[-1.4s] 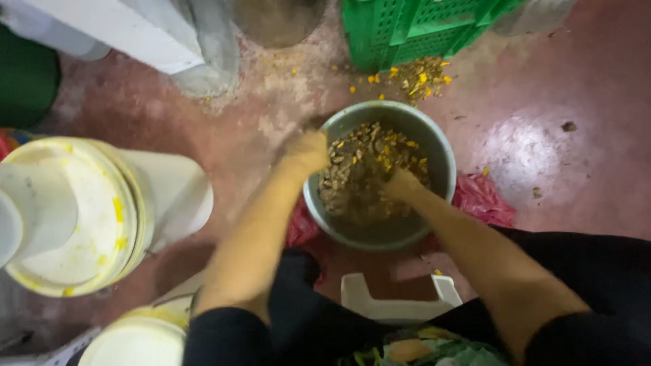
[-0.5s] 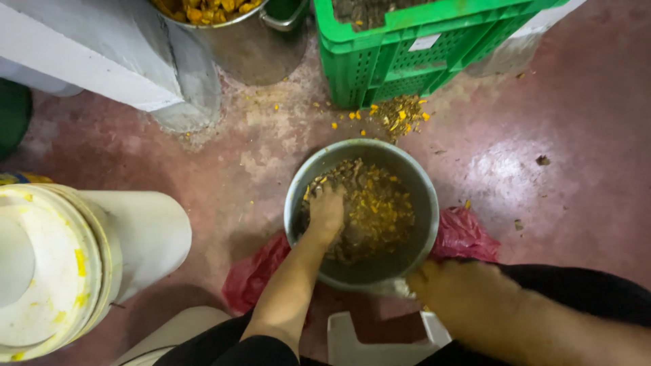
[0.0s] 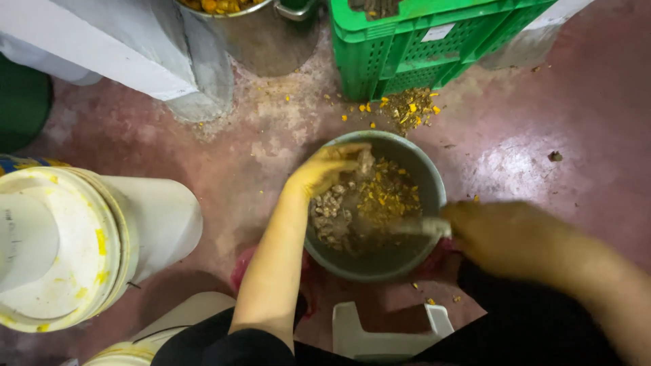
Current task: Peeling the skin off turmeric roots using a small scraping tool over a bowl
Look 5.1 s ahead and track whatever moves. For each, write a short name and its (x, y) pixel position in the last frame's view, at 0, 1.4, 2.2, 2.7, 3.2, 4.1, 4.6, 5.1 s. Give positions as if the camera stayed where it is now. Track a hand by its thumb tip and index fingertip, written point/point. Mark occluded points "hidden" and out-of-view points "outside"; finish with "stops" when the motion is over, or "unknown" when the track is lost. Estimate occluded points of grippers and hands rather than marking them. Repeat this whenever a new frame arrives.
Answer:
small metal knife: (421, 227) (362, 212) (376, 214) (381, 225) (384, 223) (381, 218) (376, 217) (383, 214)
turmeric root: (363, 163) (369, 190) (382, 201) (391, 210) (394, 212) (375, 195) (385, 197) (390, 202)
left hand: (359, 168)/(370, 147) (364, 201)/(366, 171) (374, 214)/(381, 184) (371, 224)/(386, 192) (375, 224)/(393, 189) (364, 209)/(368, 170) (377, 212)/(377, 176) (383, 219)/(396, 207)
right hand: (449, 239)/(452, 239) (386, 234)/(377, 163) (400, 238)/(381, 174) (409, 249)/(383, 182) (416, 247)/(392, 179) (410, 243)/(392, 174) stops

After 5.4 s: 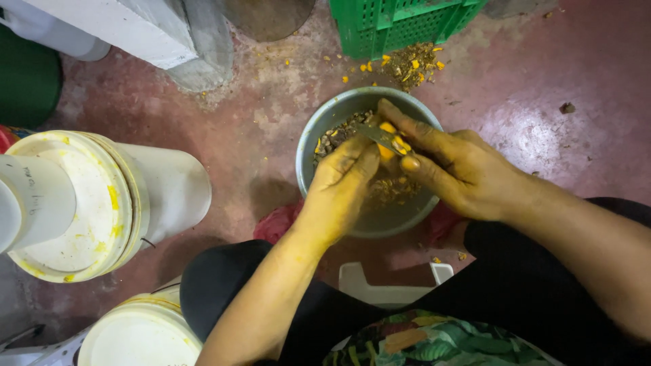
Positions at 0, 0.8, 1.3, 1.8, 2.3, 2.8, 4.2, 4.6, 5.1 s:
small metal knife: (384, 139) (392, 127) (379, 154) (378, 141) (383, 153) (379, 145) (373, 140) (376, 153) (387, 127)
turmeric root: (388, 142) (395, 149) (376, 132) (382, 126) (381, 121) (384, 124) (378, 129) (380, 131) (388, 148)
left hand: (374, 152)/(390, 125) (393, 166)/(398, 143) (366, 144)/(370, 117) (382, 147)/(372, 128) (362, 132)/(377, 105) (373, 145)/(378, 114) (373, 145)/(377, 134) (366, 139)/(370, 130) (377, 142)/(388, 134)
right hand: (407, 165)/(385, 105) (416, 155)/(384, 125) (406, 177)/(393, 104) (403, 167)/(389, 116) (412, 173)/(404, 112) (405, 169)/(391, 106) (402, 163)/(389, 109) (403, 172)/(391, 103) (410, 152)/(392, 100)

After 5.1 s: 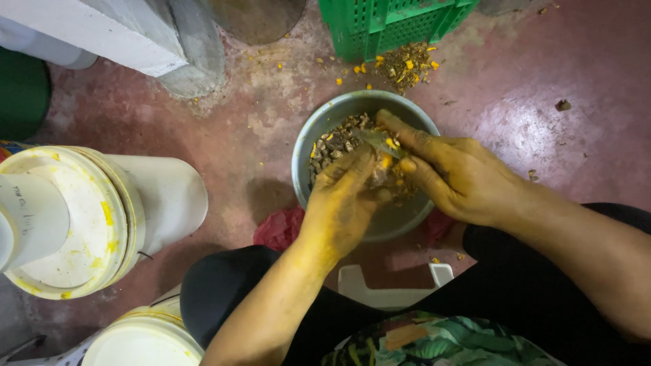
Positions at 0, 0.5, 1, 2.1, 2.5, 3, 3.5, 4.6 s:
small metal knife: (380, 142) (382, 144) (389, 143) (392, 120) (375, 166) (374, 145) (369, 166) (374, 179)
turmeric root: (382, 162) (385, 163) (386, 159) (385, 157) (373, 142) (384, 166) (380, 148) (386, 161)
left hand: (371, 156)/(382, 147) (373, 158)/(390, 156) (376, 161)/(387, 170) (368, 152)/(386, 130) (356, 148)/(370, 126) (372, 157)/(386, 151) (370, 157)/(375, 129) (370, 152)/(395, 150)
right hand: (405, 167)/(384, 114) (411, 168)/(384, 120) (412, 168)/(382, 137) (420, 144)/(432, 176) (404, 185)/(390, 112) (401, 166)/(383, 123) (401, 184)/(384, 124) (404, 190)/(386, 122)

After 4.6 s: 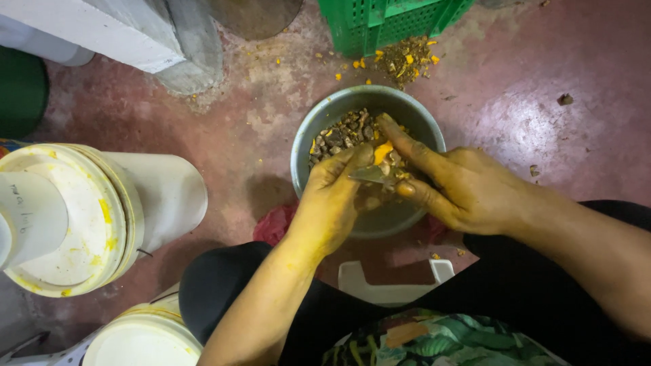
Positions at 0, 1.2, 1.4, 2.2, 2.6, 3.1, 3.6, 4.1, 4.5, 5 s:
small metal knife: (372, 176) (404, 120) (391, 131) (396, 138) (393, 148) (397, 144) (399, 142) (383, 164) (393, 151) (395, 146)
turmeric root: (384, 158) (381, 152) (371, 153) (393, 165) (394, 167) (391, 163) (393, 165) (384, 152) (384, 168) (391, 173)
left hand: (368, 149)/(393, 147) (367, 152)/(379, 129) (358, 147)/(369, 123) (383, 159)/(395, 154) (381, 157)/(393, 141) (378, 157)/(390, 138) (380, 158)/(390, 142) (377, 155)/(382, 137) (378, 156)/(375, 149) (378, 156)/(385, 139)
right hand: (403, 187)/(384, 118) (421, 143)/(398, 95) (417, 157)/(407, 124) (393, 184)/(419, 166) (391, 184)/(418, 170) (391, 203)/(424, 168) (389, 203)/(424, 165) (391, 196)/(408, 177) (388, 196)/(423, 177) (389, 205)/(415, 172)

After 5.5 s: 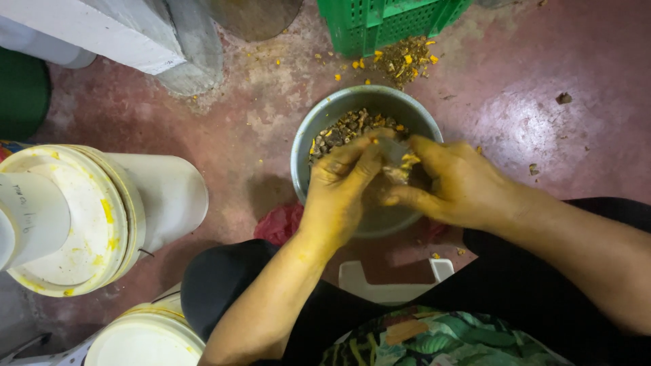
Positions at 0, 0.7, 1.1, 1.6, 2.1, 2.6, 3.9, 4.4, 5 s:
small metal knife: (395, 151) (391, 157) (390, 171) (389, 170) (396, 142) (397, 141) (395, 162) (405, 145) (400, 130)
turmeric root: (393, 172) (388, 169) (385, 153) (383, 155) (390, 170) (393, 170) (389, 176) (390, 159) (396, 167)
left hand: (375, 153)/(389, 137) (377, 152)/(387, 138) (374, 151)/(386, 137) (368, 145)/(378, 138) (379, 156)/(382, 138) (382, 155)/(386, 140) (374, 147)/(372, 146) (373, 151)/(379, 135) (381, 156)/(394, 150)
right hand: (389, 197)/(410, 169) (389, 203)/(406, 172) (393, 199)/(407, 185) (392, 195)/(411, 188) (389, 202)/(422, 165) (388, 207)/(420, 163) (389, 212)/(429, 176) (396, 202)/(423, 164) (390, 206)/(414, 151)

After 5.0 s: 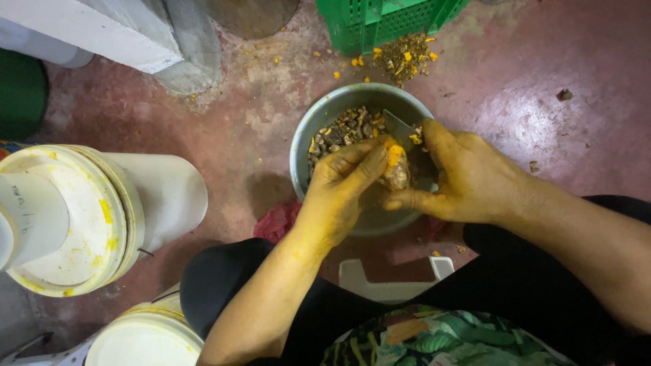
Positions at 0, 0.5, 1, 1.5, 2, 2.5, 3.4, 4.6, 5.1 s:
small metal knife: (400, 128) (400, 131) (398, 145) (394, 143) (387, 164) (395, 146) (388, 164) (380, 163) (389, 145)
turmeric root: (396, 166) (396, 168) (397, 170) (393, 166) (388, 147) (393, 166) (382, 149) (389, 156) (393, 174)
left hand: (381, 155)/(394, 148) (383, 156)/(392, 145) (379, 152)/(398, 142) (376, 151)/(387, 140) (374, 154)/(386, 136) (375, 149)/(389, 132) (367, 141)/(369, 139) (378, 157)/(380, 139) (377, 151)/(382, 146)
right hand: (390, 204)/(415, 149) (390, 205)/(415, 154) (390, 205)/(425, 166) (388, 193)/(423, 166) (389, 197)/(414, 170) (391, 190)/(423, 166) (391, 191)/(428, 179) (387, 200)/(416, 181) (386, 208)/(426, 167)

